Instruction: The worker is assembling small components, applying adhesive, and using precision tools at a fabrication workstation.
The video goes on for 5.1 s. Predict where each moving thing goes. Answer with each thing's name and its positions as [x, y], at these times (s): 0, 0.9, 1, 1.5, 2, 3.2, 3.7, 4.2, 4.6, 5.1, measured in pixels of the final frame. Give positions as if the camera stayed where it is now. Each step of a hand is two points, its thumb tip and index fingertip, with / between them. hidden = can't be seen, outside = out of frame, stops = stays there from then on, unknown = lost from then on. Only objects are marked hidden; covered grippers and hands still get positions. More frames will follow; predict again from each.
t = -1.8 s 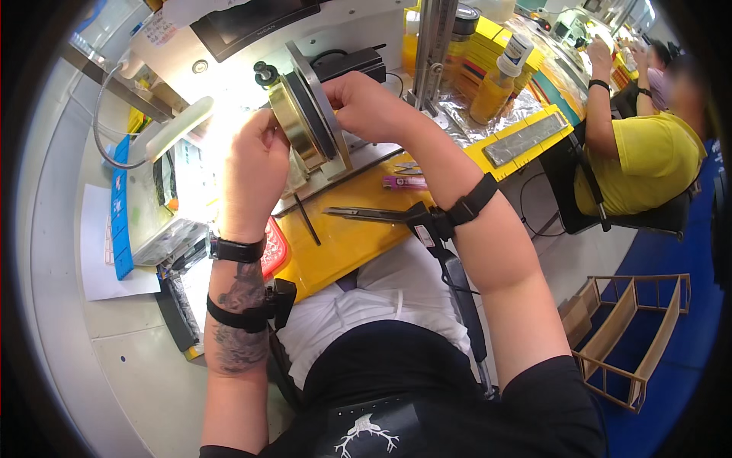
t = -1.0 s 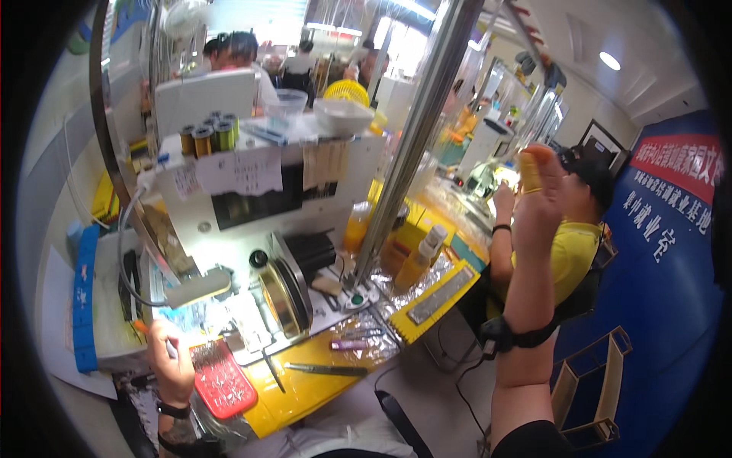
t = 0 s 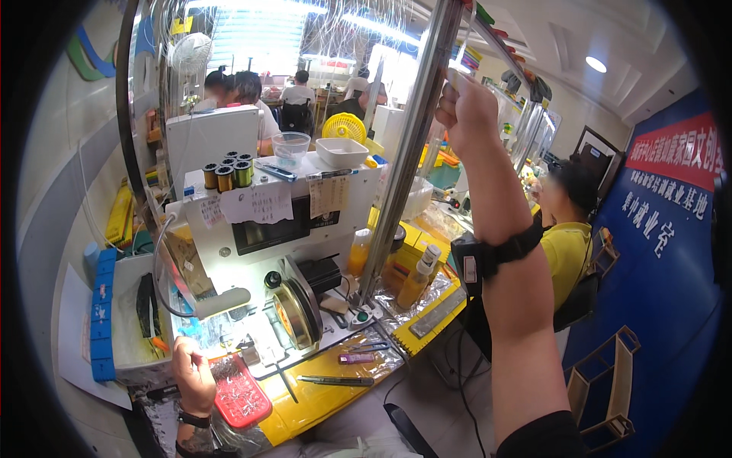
left hand: [200, 358]/[196, 357] [196, 357]/[193, 369] [199, 356]/[194, 371] [193, 354]/[189, 375] [199, 354]/[195, 379] [309, 346]/[282, 313] [305, 321]/[295, 310] [256, 359]/[257, 352] [212, 368]/[211, 367] [215, 373]/[216, 376]
right hand: [454, 77]/[442, 73] [384, 281]/[381, 276] [382, 281]/[379, 275] [369, 288]/[364, 281] [356, 303]/[349, 295] [303, 301]/[292, 301] [304, 302]/[290, 302] [303, 301]/[289, 301] [331, 310]/[318, 311] [263, 338]/[254, 331]

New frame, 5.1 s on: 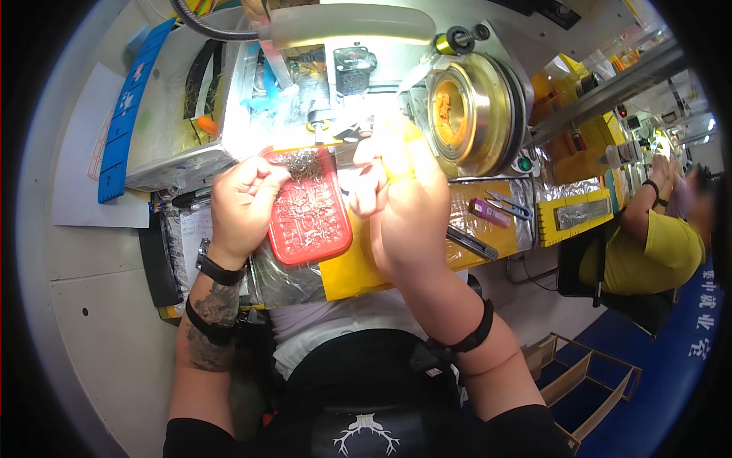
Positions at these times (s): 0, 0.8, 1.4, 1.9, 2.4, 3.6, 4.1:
metal utility knife: [467, 240] [467, 240] [467, 240] [448, 227] [448, 220] [463, 223] [463, 223]
left hand: [279, 173]/[279, 177] [265, 178]/[266, 154] [321, 145]/[324, 124] [267, 152]/[263, 148] [284, 209]/[280, 200] [271, 204]/[264, 200] [294, 224]/[287, 217]
right hand: [391, 135]/[376, 118] [326, 275]/[325, 263] [332, 274]/[347, 256] [466, 242]/[465, 221] [440, 229]/[440, 215] [389, 240]/[393, 231] [308, 240]/[315, 225]

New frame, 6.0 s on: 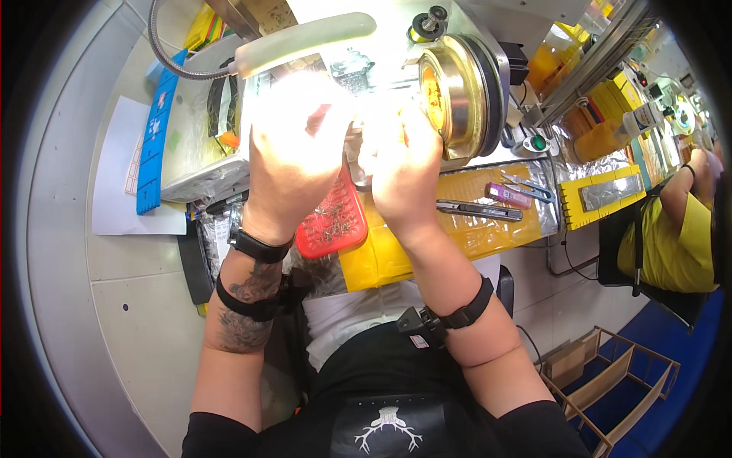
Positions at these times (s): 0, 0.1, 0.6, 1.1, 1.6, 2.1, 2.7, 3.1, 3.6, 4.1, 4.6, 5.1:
left hand: [340, 114]/[345, 101] [341, 113]/[344, 101] [337, 156]/[341, 118] [340, 153]/[344, 120] [353, 163]/[341, 133] [333, 112]/[338, 73] [324, 150]/[319, 115] [433, 165]/[428, 147] [292, 129]/[291, 121] [307, 146]/[307, 142] [313, 155]/[318, 145] [304, 142]/[302, 133]
right hand: [379, 112]/[370, 119] [379, 112]/[369, 121] [368, 116]/[369, 114] [361, 125]/[366, 115] [365, 135]/[367, 120] [372, 121]/[364, 115] [427, 220]/[410, 207] [548, 104]/[536, 92] [510, 104]/[507, 84] [546, 101]/[537, 90] [525, 91]/[525, 83] [562, 141]/[554, 126]

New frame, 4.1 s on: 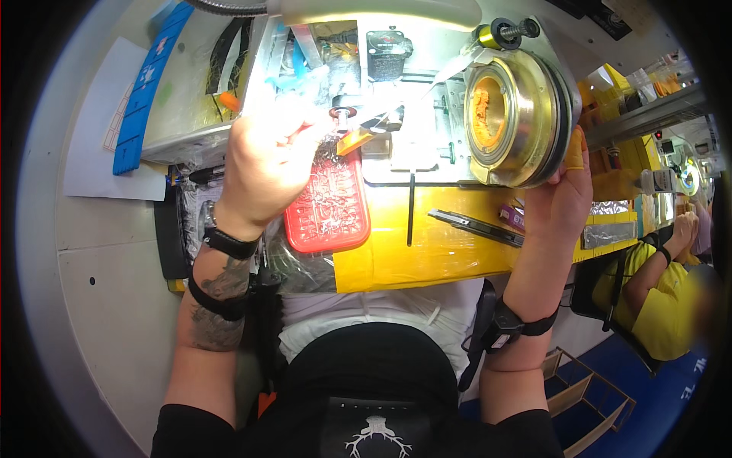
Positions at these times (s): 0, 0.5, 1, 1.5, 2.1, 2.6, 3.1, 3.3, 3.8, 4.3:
thin black pick tool: [412, 208] [412, 208] [412, 208] [412, 208] hidden hidden hidden hidden [409, 203] [424, 199]
left hand: [318, 126]/[320, 121] [324, 139]/[332, 128] [318, 123]/[316, 111] [371, 97]/[391, 73] [395, 167]/[395, 157] [369, 111]/[359, 98] [387, 91]/[403, 76] [406, 91]/[423, 77] [386, 181]/[379, 174] [379, 212]/[365, 213]
right hand: [578, 138]/[571, 124] [560, 122]/[561, 113] [583, 181]/[579, 164] [495, 238]/[498, 214] [442, 137]/[412, 125] [396, 134]/[401, 105] [407, 76]/[400, 74] [411, 78]/[403, 79] [420, 240]/[416, 221] [414, 198]/[415, 183]

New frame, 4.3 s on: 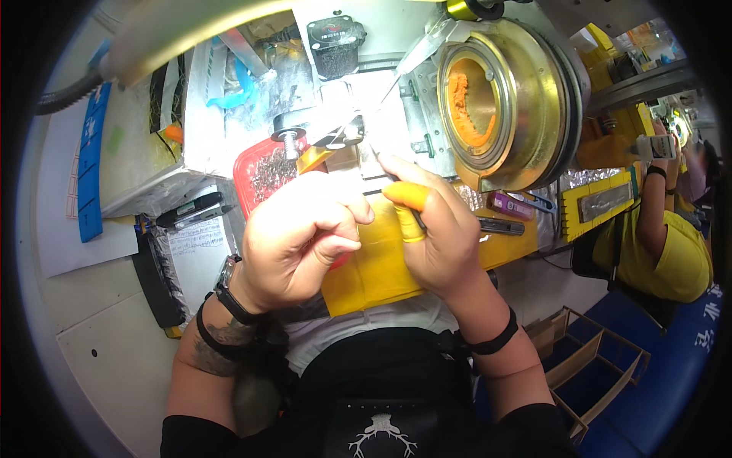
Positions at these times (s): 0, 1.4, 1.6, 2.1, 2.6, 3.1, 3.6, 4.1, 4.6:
thin black pick tool: [406, 204] [437, 188] [435, 194] [402, 215] stops
left hand: [357, 237]/[342, 240] [359, 221]/[348, 226] [357, 223]/[348, 225] [345, 223]/[340, 233] [349, 220]/[344, 222] [294, 236]/[295, 235] [248, 131]/[258, 124] [264, 135]/[268, 130] [293, 138]/[291, 129]
right hand: [395, 204]/[393, 190] [439, 234]/[426, 230] [442, 246]/[428, 240] [508, 217]/[516, 196] [541, 200]/[542, 179] [532, 203]/[535, 191] [529, 204]/[534, 193] [567, 188]/[572, 181] [567, 188]/[572, 181]

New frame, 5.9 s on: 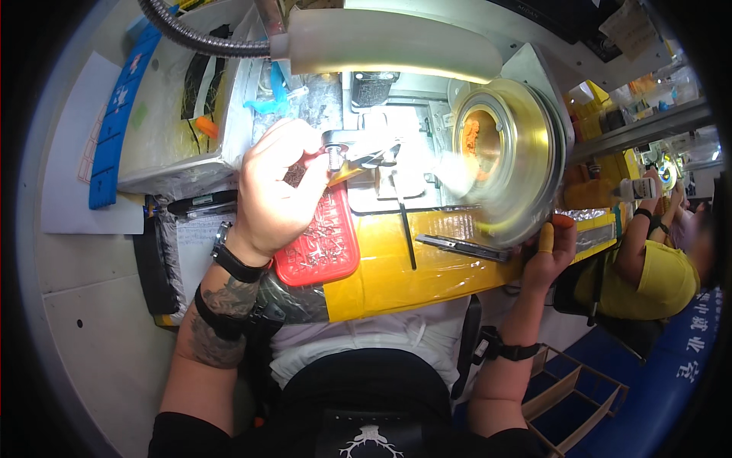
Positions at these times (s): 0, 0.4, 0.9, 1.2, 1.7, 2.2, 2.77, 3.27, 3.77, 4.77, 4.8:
blue thread snips: hidden hidden hidden hidden hidden [419, 210] [416, 212] [423, 243] [525, 223] [543, 251] [543, 251]
left hand: [322, 160]/[312, 157] [320, 158]/[315, 154] [319, 160]/[319, 149] [320, 161]/[317, 153] [309, 140]/[307, 149] [329, 95]/[362, 87] [309, 84]/[354, 81] [200, 42]/[235, 18] [143, 66]/[145, 63] [345, 176]/[339, 113] [346, 176]/[335, 112]
right hand: [546, 224]/[551, 217] [544, 224]/[549, 218] [545, 223]/[548, 217] [544, 223]/[547, 219] [521, 276]/[527, 263] [442, 177]/[391, 193] [424, 170]/[395, 190] [441, 208]/[400, 233] [539, 230]/[541, 212] [398, 139]/[392, 140] [399, 138]/[393, 141]

